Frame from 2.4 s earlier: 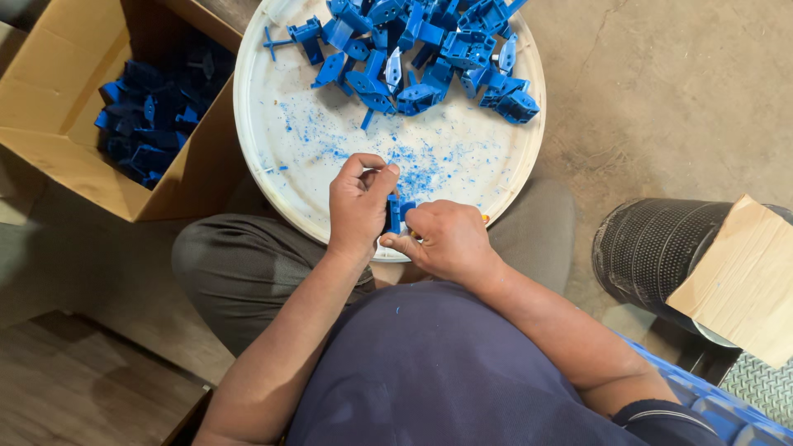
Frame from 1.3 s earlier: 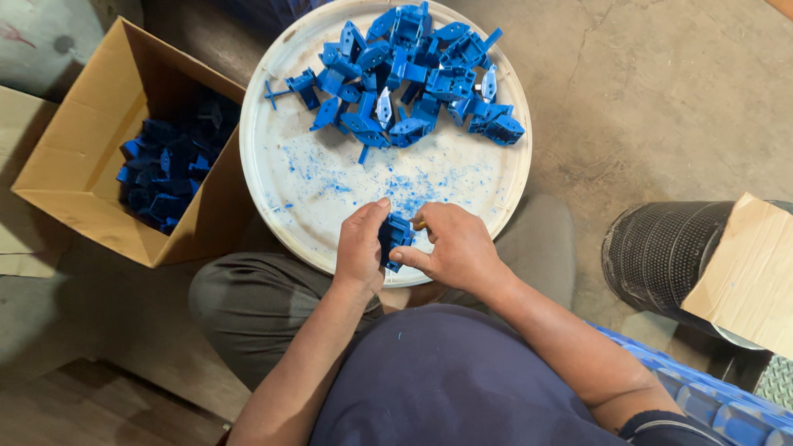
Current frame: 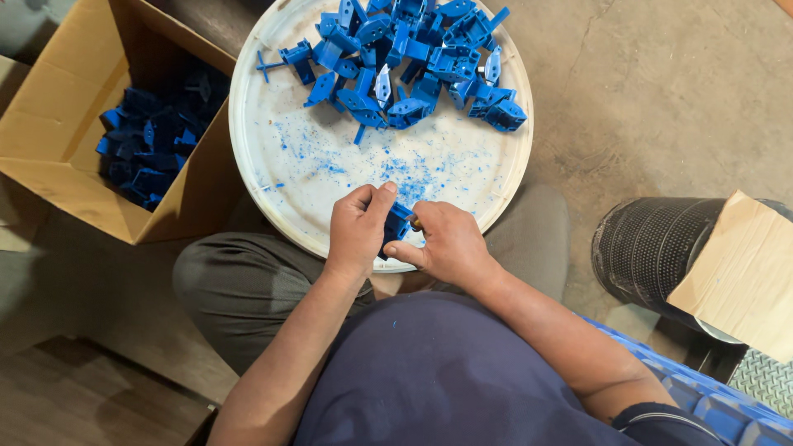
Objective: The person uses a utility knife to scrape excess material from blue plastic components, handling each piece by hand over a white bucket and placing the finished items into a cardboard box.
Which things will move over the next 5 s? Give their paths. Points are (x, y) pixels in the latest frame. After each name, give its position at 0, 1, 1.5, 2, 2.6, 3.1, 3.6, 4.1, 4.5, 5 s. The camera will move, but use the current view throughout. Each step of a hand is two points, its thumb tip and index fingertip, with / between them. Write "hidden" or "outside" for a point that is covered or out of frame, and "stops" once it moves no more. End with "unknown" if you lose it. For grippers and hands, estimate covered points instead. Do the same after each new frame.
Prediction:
blue plastic component: (395, 224) (391, 201) (394, 199) (396, 220) (391, 222) (392, 224) (394, 218) (381, 202) (392, 219) (393, 223)
yellow utility knife: (418, 222) (421, 212) (422, 219) (417, 223) (411, 228) (413, 230) (442, 222) (427, 206) (425, 215) (419, 219)
left hand: (390, 185)/(384, 216) (393, 203)/(391, 204) (399, 201)/(397, 203) (377, 180)/(388, 203) (387, 183)/(389, 205) (388, 184)/(390, 206) (391, 183)/(388, 206) (400, 186)/(388, 193) (390, 183)/(391, 201) (395, 188)/(392, 206)
right hand: (386, 252)/(416, 225) (392, 229)/(416, 217) (395, 222)/(427, 231) (427, 221)/(413, 227) (407, 232)/(404, 223) (408, 234)/(404, 225) (406, 232)/(406, 210) (427, 212)/(414, 198) (394, 257)/(411, 212) (391, 264)/(410, 217)

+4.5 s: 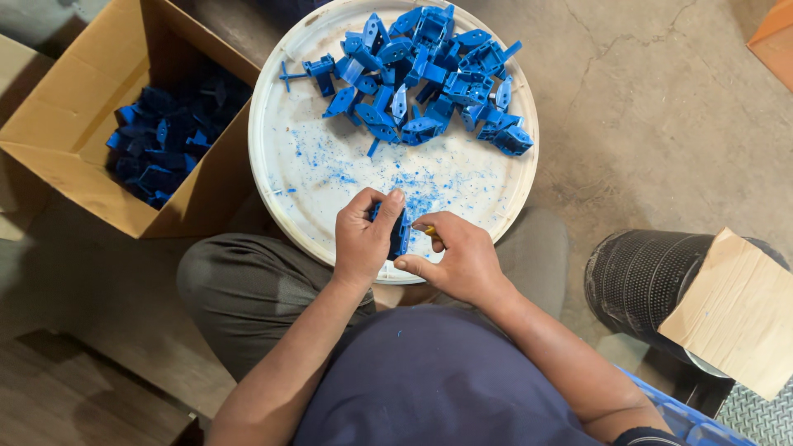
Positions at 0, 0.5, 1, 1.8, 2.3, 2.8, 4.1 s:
yellow utility knife: (430, 229) (424, 232) (417, 241) stops
right hand: (397, 267)/(416, 225) (394, 274)/(414, 230) (391, 274)/(420, 245) stops

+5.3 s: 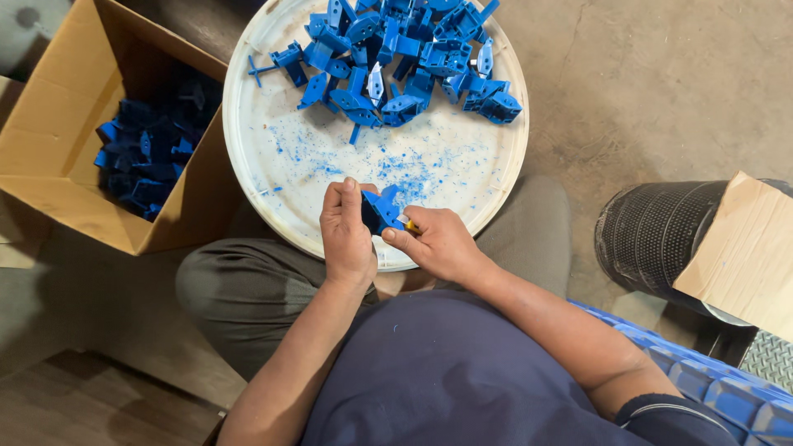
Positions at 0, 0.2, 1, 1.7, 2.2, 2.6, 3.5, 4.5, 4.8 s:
blue plastic component: (380, 211) (381, 210) (382, 218) (382, 219) (381, 222) (381, 224) (385, 232) (385, 215) (384, 224)
yellow utility knife: (410, 224) (412, 230) (410, 223) (408, 224) (411, 249) (417, 228) (423, 216) (421, 219) (416, 230)
left hand: (345, 183)/(361, 198) (347, 182)/(363, 199) (364, 184)/(366, 200) (369, 183)/(370, 200) (373, 186)/(368, 203) (371, 187)/(368, 200) (377, 192)/(378, 204) (371, 196)/(374, 198) (372, 193)/(376, 209)
right hand: (385, 235)/(410, 237) (386, 232)/(412, 240) (383, 250)/(406, 226) (383, 251)/(405, 225) (386, 264)/(421, 259) (394, 247)/(406, 236) (408, 210)/(417, 206) (398, 232)/(408, 203) (390, 257)/(412, 232)

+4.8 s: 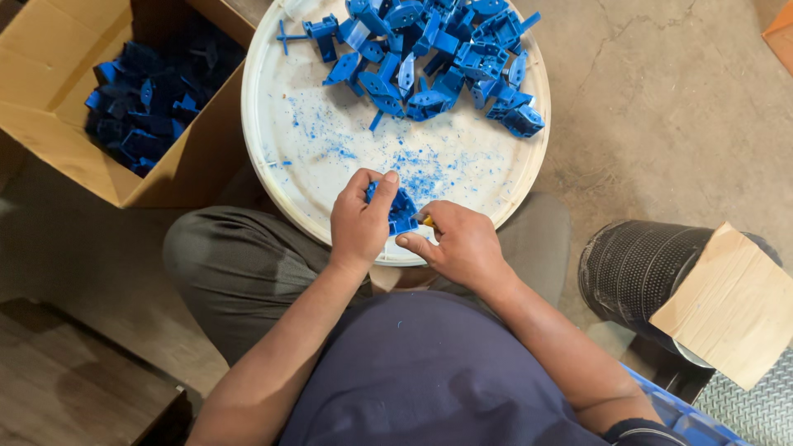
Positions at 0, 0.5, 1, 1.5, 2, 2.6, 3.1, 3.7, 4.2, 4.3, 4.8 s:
blue plastic component: (399, 209) (401, 213) (393, 207) (404, 202) (375, 196) (383, 207) (378, 209) (371, 225) (392, 202) stops
yellow utility knife: (429, 221) (426, 228) (425, 233) (435, 201) (439, 255) (412, 233) (406, 243) (390, 262) (417, 239) (411, 241) (417, 229)
left hand: (392, 175)/(391, 193) (395, 182)/(390, 197) (378, 176)/(382, 186) (388, 193)/(372, 178) (357, 168)/(364, 175) (375, 177)/(368, 186) (368, 180)/(362, 190) (364, 200)/(364, 200) (386, 172)/(376, 179) (385, 170)/(375, 179) (379, 171)/(371, 183)
right hand: (399, 243)/(424, 221) (397, 247)/(429, 235) (399, 249)/(426, 242) (417, 205)/(421, 211) (443, 230)/(418, 222) (421, 251)/(413, 234) (415, 260)/(402, 239) (403, 283)/(396, 285) (423, 259)/(414, 232) (421, 264)/(414, 241) (426, 252)/(421, 218)

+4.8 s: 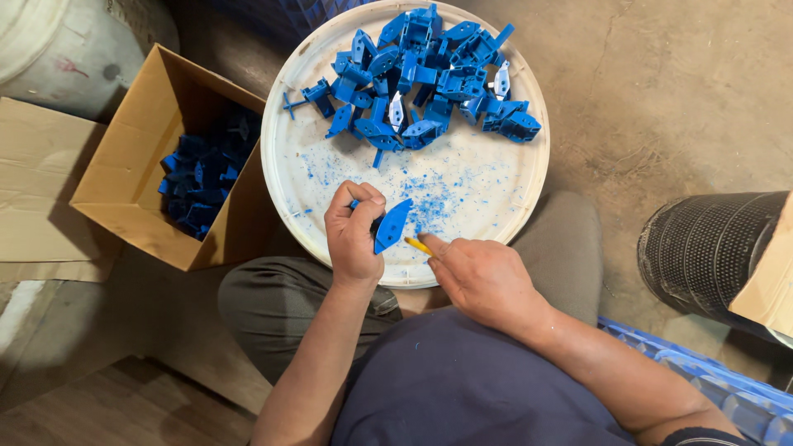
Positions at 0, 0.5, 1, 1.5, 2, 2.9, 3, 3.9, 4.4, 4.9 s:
blue plastic component: (392, 227) (392, 228) (392, 230) (383, 230) (384, 247) hidden hidden (404, 222) stops
yellow utility knife: (421, 247) (420, 252) (416, 252) (421, 259) (412, 273) hidden hidden (433, 245) (417, 229) (420, 226)
left hand: (377, 202)/(371, 213) (378, 204)/(372, 214) (380, 207)/(373, 218) (368, 207)/(361, 217) (381, 228)/(381, 218) unknown
right hand: (434, 267)/(422, 236) (430, 270)/(421, 240) (422, 269)/(418, 240) (429, 274)/(424, 250) (438, 287)/(424, 273) unknown

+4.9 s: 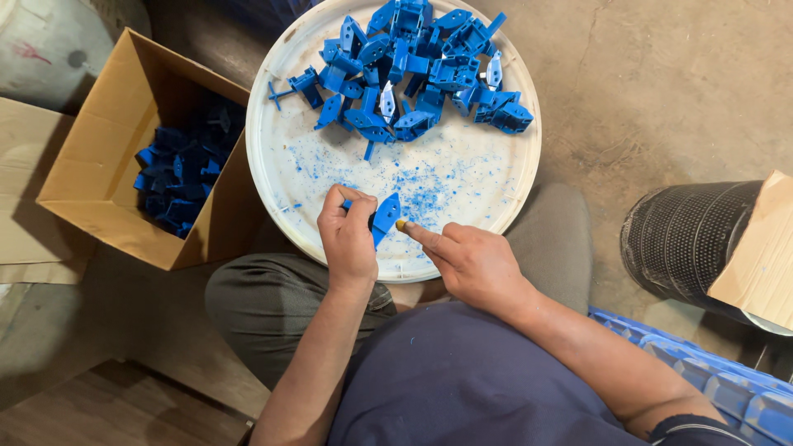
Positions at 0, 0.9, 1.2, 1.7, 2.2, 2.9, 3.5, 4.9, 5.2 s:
blue plastic component: (384, 219) (385, 228) (399, 218) (395, 229) (396, 252) stops
yellow utility knife: (405, 227) (447, 205) (422, 194) (434, 214) (423, 259) (421, 255) (420, 248) stops
left hand: (370, 200)/(366, 207) (367, 201)/(367, 207) (375, 214)/(389, 193) (410, 245)/(403, 210) (422, 287)/(411, 235) (430, 271)/(410, 236) (433, 261)/(404, 230) (428, 273)/(405, 231) (428, 273)/(407, 232)
right hand: (428, 253)/(408, 230) (439, 224)/(427, 206) (422, 212)/(422, 228) (437, 236)/(424, 240) (435, 265)/(426, 250) (436, 265)/(426, 245) (437, 260)/(423, 240) stops

